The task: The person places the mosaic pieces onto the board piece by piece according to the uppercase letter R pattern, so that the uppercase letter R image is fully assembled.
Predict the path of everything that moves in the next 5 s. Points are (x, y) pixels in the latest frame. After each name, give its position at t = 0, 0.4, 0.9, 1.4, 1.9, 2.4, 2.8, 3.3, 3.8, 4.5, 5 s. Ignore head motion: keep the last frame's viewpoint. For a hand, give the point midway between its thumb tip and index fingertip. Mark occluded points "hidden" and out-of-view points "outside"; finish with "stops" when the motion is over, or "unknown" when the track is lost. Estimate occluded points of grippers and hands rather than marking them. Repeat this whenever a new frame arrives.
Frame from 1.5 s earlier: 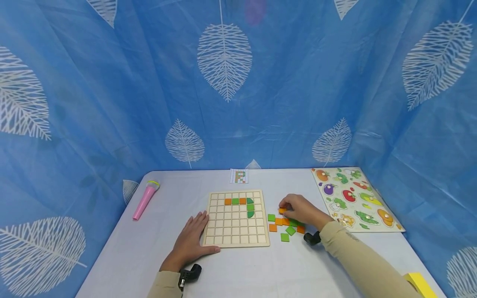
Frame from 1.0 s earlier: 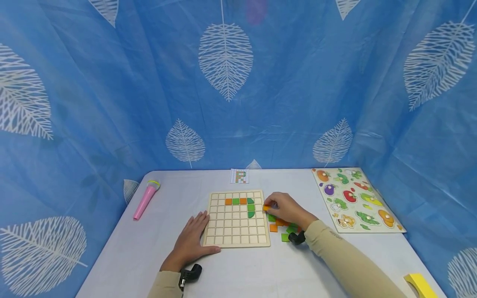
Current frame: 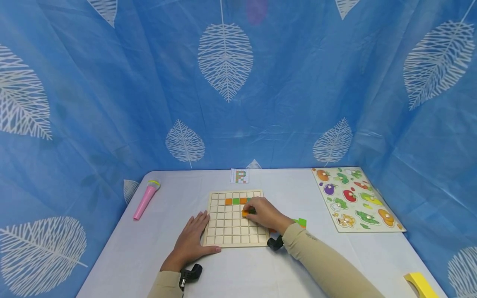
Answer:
right hand: (245, 215) (244, 216) (244, 216) (246, 215) (254, 213) (266, 207) (271, 207) (274, 209) (273, 211) (271, 215) (272, 217)

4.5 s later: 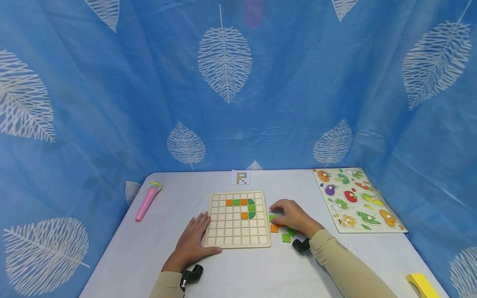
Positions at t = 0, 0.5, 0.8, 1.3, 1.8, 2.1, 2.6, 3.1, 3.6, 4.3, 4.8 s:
green square mosaic tile: (272, 218) (272, 218) (272, 217) (272, 217) (271, 213) (265, 213) (251, 214) (243, 213) (237, 215) stops
right hand: (271, 216) (272, 218) (273, 218) (272, 218) (271, 214) (265, 214) (251, 214) (243, 215) (236, 217) stops

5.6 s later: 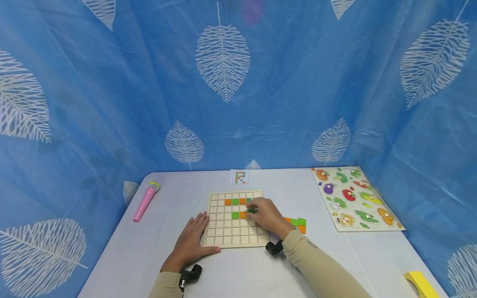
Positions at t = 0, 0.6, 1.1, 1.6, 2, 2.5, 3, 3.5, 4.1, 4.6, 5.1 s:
green square mosaic tile: (294, 223) (294, 223) (294, 223) (294, 223) (294, 223) (294, 223) (294, 220) (294, 221) (286, 215) (262, 212) (237, 213)
right hand: (248, 212) (272, 207) (285, 209) (292, 215) (293, 218) (293, 219) (293, 221) (294, 223) (286, 217) (261, 214) (237, 215)

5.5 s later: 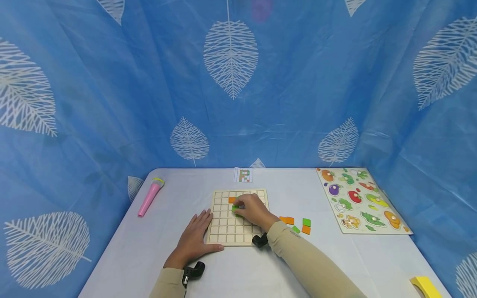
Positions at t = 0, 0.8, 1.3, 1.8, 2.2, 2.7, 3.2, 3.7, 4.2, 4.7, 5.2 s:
right hand: (234, 210) (230, 208) (231, 206) (245, 203) (263, 202) (274, 206) (279, 212) (282, 217) (282, 220) stops

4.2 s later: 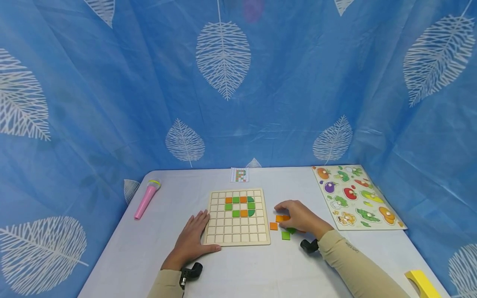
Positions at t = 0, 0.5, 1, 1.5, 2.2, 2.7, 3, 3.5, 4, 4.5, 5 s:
orange square mosaic tile: (279, 219) (280, 219) (278, 220) (273, 215) (256, 211) (241, 213) (232, 214) (228, 215) stops
right hand: (278, 219) (279, 221) (278, 220) (272, 216) (256, 212) (240, 213) (232, 215) (227, 217) (227, 217) (231, 213) (246, 211)

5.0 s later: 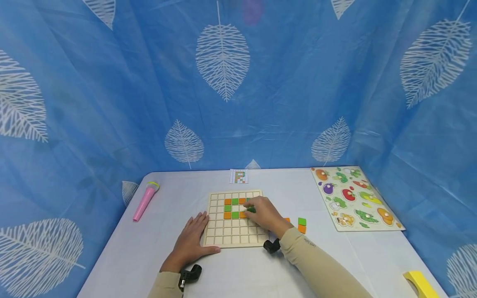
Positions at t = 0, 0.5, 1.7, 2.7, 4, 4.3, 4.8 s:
green square mosaic tile: (302, 221) (302, 221) (302, 221) (302, 221) (300, 221) (294, 219) (278, 217)
right hand: (245, 212) (262, 213) (300, 215) (302, 220) (300, 221) (294, 219) (277, 218)

